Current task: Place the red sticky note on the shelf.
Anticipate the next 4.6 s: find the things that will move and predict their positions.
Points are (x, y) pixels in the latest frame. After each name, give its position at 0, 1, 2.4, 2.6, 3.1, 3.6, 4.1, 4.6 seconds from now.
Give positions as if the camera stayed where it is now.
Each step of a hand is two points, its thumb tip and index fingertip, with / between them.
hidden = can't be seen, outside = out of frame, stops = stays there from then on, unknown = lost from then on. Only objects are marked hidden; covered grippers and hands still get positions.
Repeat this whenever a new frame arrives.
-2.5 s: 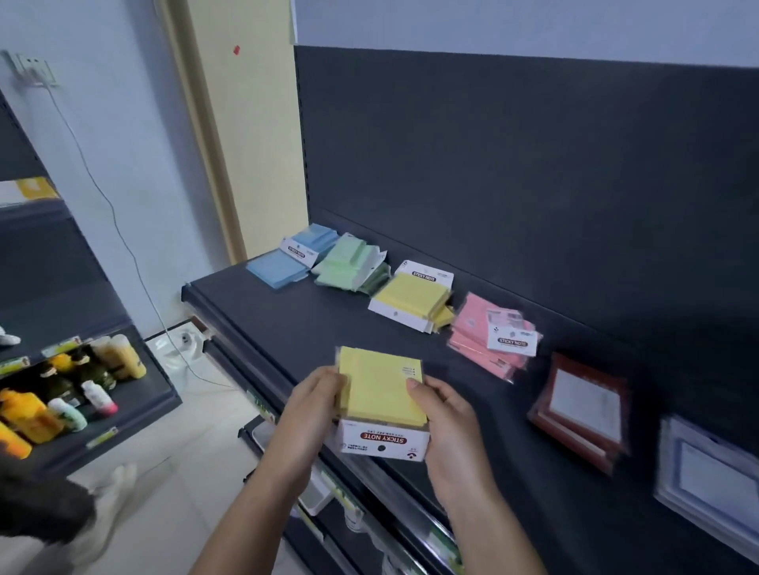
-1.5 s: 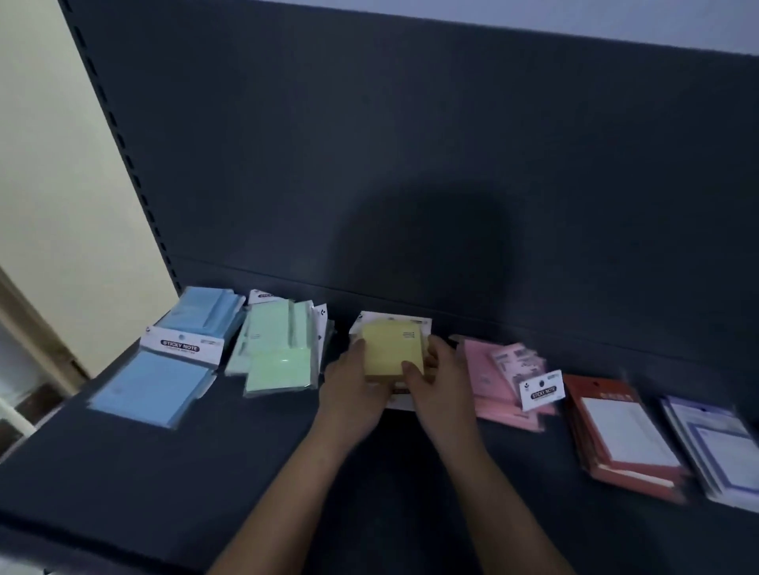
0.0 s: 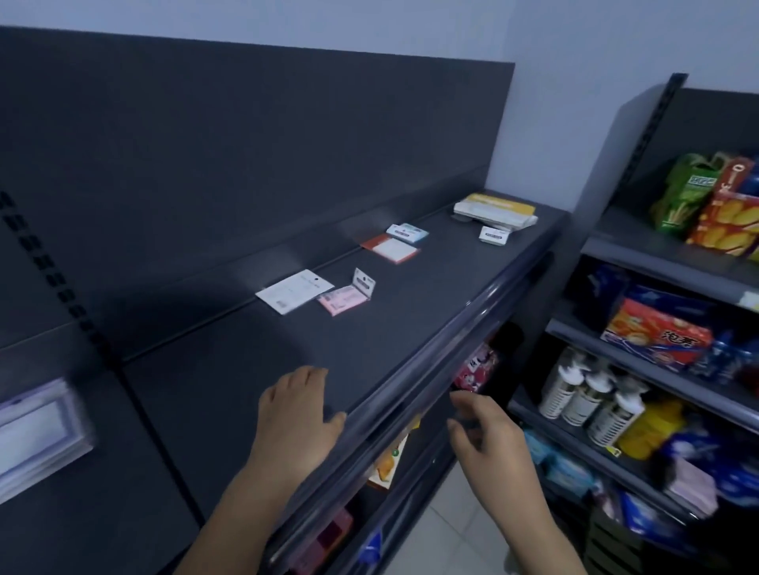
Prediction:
red sticky note pack: (294, 290) (307, 280) (192, 461) outside outside hidden hidden hidden
red sticky note pack: (390, 248) (395, 231) (246, 396) (191, 498) outside outside outside outside
left hand: (346, 395)/(328, 349) (314, 296)/(283, 277) (178, 463)/(182, 448) (131, 569)/(143, 541) outside outside outside outside
right hand: (448, 420)/(444, 391) (390, 259)/(403, 244) (251, 387)/(237, 384) (203, 480)/(183, 481) outside outside outside outside

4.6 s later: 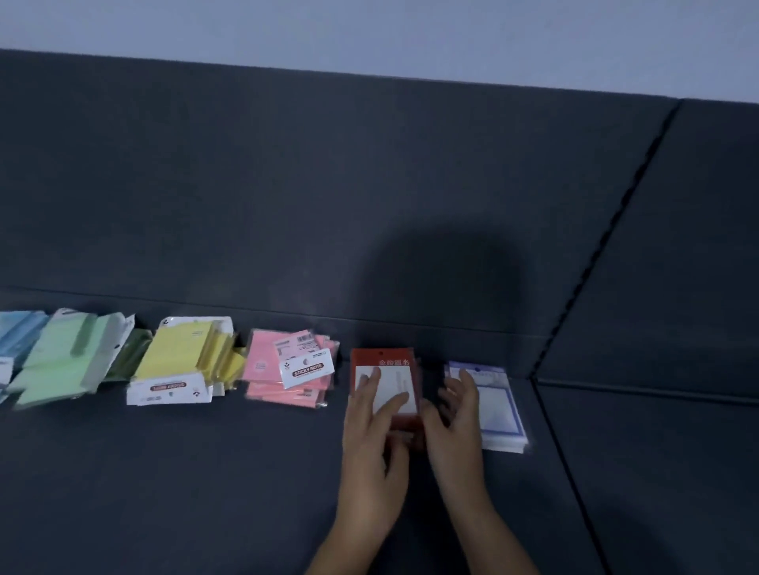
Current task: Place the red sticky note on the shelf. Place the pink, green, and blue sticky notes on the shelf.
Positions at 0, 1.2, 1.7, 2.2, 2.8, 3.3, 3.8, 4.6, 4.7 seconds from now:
left hand: (396, 433)/(415, 384) outside outside outside outside outside outside outside outside
right hand: (422, 402)/(451, 364) outside outside outside outside outside outside outside outside

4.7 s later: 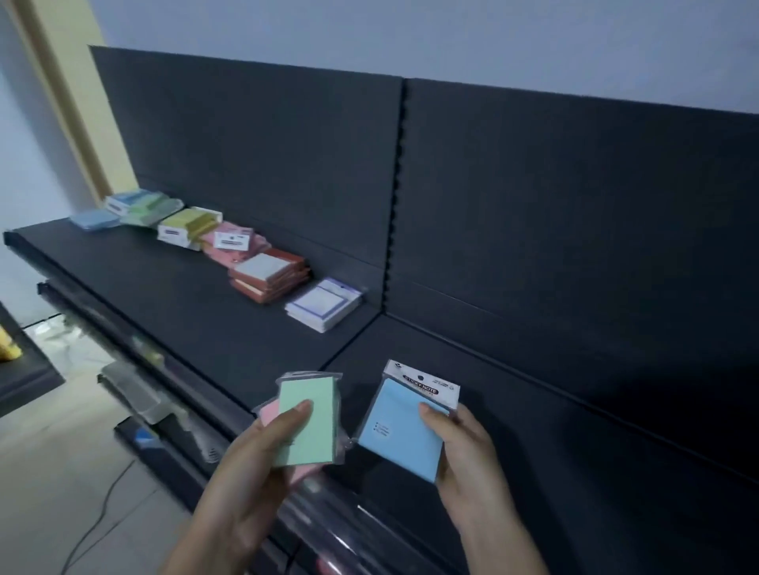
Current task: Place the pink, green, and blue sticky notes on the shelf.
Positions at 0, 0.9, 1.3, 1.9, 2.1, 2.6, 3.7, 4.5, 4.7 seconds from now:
pink sticky note pack: (273, 417) (100, 321) (62, 296) (110, 271) (157, 253) (232, 218) (231, 229) stops
green sticky note pack: (307, 420) (130, 317) (79, 290) (76, 251) (117, 235) (138, 226) (116, 222) (117, 184) (134, 185)
square blue sticky note pack: (407, 424) (174, 341) (108, 309) (138, 262) (146, 250) (162, 224) (124, 217) (78, 198) (68, 197)
left hand: (318, 414)/(328, 401) (135, 308)/(146, 307) (79, 279)/(91, 280) (81, 242)/(92, 242) (121, 226)/(126, 226) (139, 218)/(152, 225) (110, 208)/(122, 212) (79, 190)/(79, 186) (68, 192)/(68, 186)
right hand: (415, 412)/(414, 395) (171, 318)/(158, 312) (104, 285)/(80, 287) (91, 250)/(102, 260) (153, 236)/(150, 241) (236, 205)/(232, 205) (121, 200)/(121, 209) (113, 172)/(115, 164) (130, 174)/(127, 163)

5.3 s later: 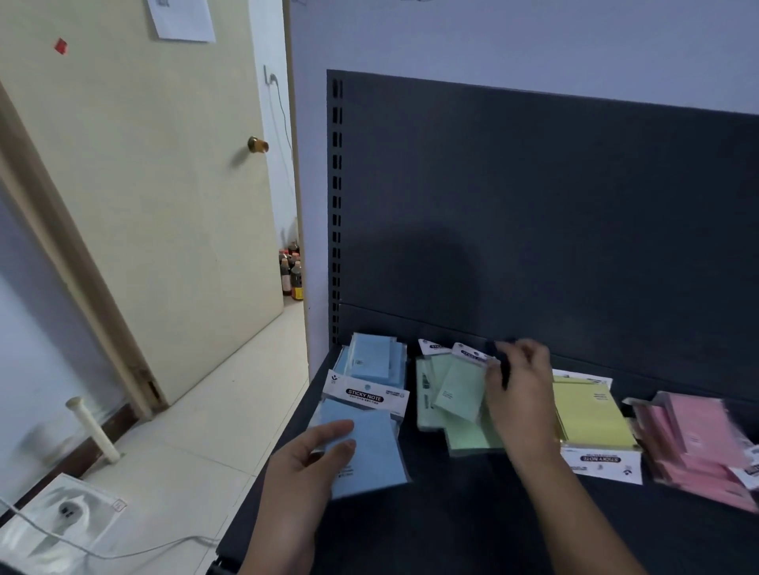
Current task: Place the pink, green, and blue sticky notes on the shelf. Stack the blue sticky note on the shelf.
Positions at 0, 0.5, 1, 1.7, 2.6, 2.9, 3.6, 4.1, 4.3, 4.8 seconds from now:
green sticky note pack: (463, 385) (491, 375) (489, 384) stops
square blue sticky note pack: (364, 451) (439, 453) (448, 454) (318, 413) (378, 498) (440, 538) (530, 560) (501, 552) stops
wide blue sticky note pack: (350, 405) (350, 405) (350, 405) (350, 405) (350, 405) (350, 405) (350, 405) (354, 429) (356, 432) (385, 542)
left hand: (354, 446)/(359, 427) (396, 459)/(412, 432) (400, 464)/(417, 444) (319, 409)/(321, 413) (387, 453)/(399, 427) (435, 516)/(447, 488) outside/(502, 531) (328, 456)/(313, 415) (330, 464)/(322, 422) (344, 515)/(343, 499)
right hand: (493, 361)/(495, 346) (464, 400)/(459, 369) (441, 451)/(447, 428) (363, 443)/(369, 405) (429, 500)/(425, 493) (477, 524)/(468, 501) (552, 559)/(558, 529) (361, 467)/(378, 430) (367, 470)/(372, 446) (415, 529)/(409, 503)

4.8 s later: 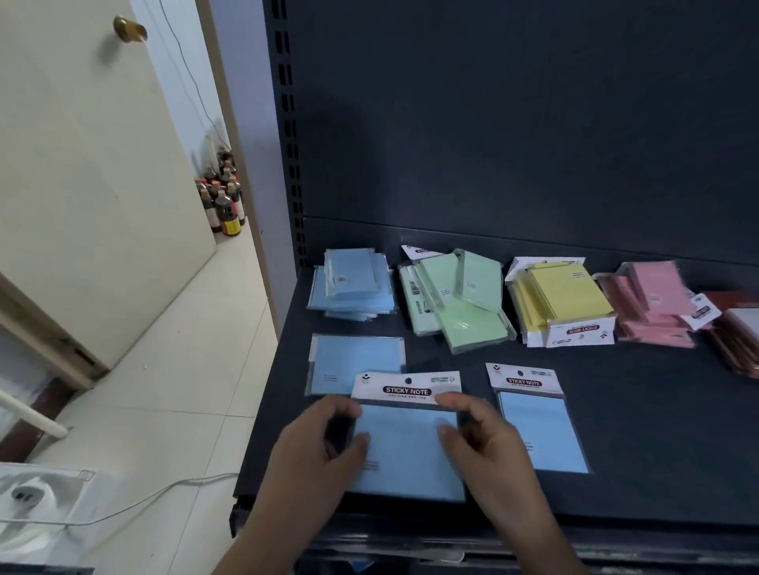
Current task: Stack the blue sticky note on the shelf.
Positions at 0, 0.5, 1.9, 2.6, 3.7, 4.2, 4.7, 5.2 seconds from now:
wide blue sticky note pack: (356, 359) (357, 363) (419, 452) (393, 431) stops
narrow blue sticky note pack: (351, 272) (351, 272) (351, 272) (351, 272) (489, 367) (658, 440) (667, 448) (667, 448)
left hand: (364, 429)/(362, 415) (335, 364)/(308, 334) (391, 426)/(390, 394) (344, 300)/(331, 265) (479, 358)/(492, 322) (672, 443)/(646, 388) (587, 378)/(567, 369) (346, 310)/(334, 282)
right hand: (436, 424)/(428, 403) (407, 386)/(405, 352) (443, 440)/(450, 416) (361, 303)/(371, 270) (510, 347)/(511, 324) (695, 441)/(663, 410) (604, 376)/(585, 356) (359, 314)/(373, 276)

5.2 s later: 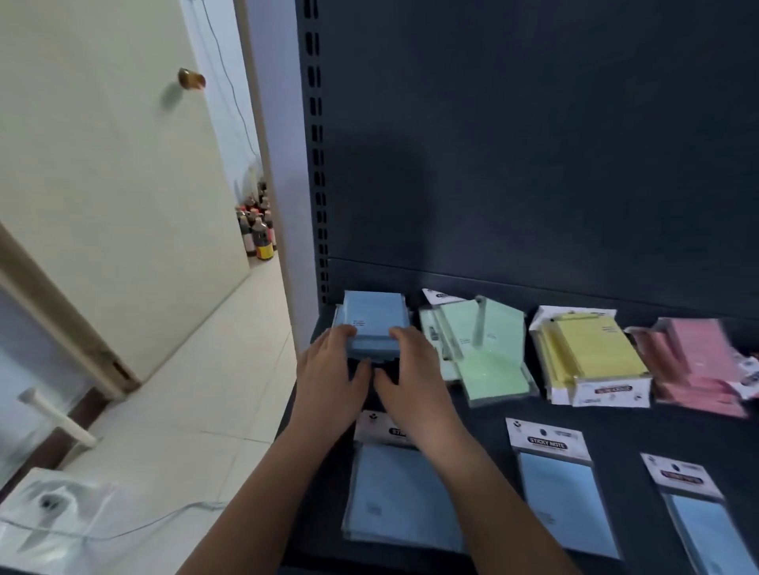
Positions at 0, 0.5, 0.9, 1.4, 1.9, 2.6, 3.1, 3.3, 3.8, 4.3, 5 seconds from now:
square blue sticky note pack: (376, 314) (368, 336) (422, 403) (551, 497) (560, 497) (568, 496) (568, 496) (568, 496) hidden hidden hidden
square blue sticky note pack: hidden hidden (380, 328) (380, 328) (380, 328) (376, 328) (388, 344) (457, 384) (589, 501) (559, 495) (574, 499)
left hand: (362, 354)/(353, 325) (349, 338)/(338, 354) (404, 412)/(401, 360) (529, 474)/(517, 443) (551, 481)/(526, 454) (366, 352)/(347, 321) (371, 336)/(354, 334) (447, 390)/(443, 343) (575, 491)/(558, 422) (528, 464)/(543, 425) (334, 330)/(334, 333)
right hand: (375, 360)/(391, 321) (389, 344)/(392, 346) (440, 393)/(447, 370) (568, 469)/(569, 433) (578, 467)/(570, 439) (374, 347)/(395, 315) (416, 349)/(425, 341) (478, 372)/(490, 345) (608, 481)/(610, 448) (566, 458)/(576, 417) (386, 343)/(395, 329)

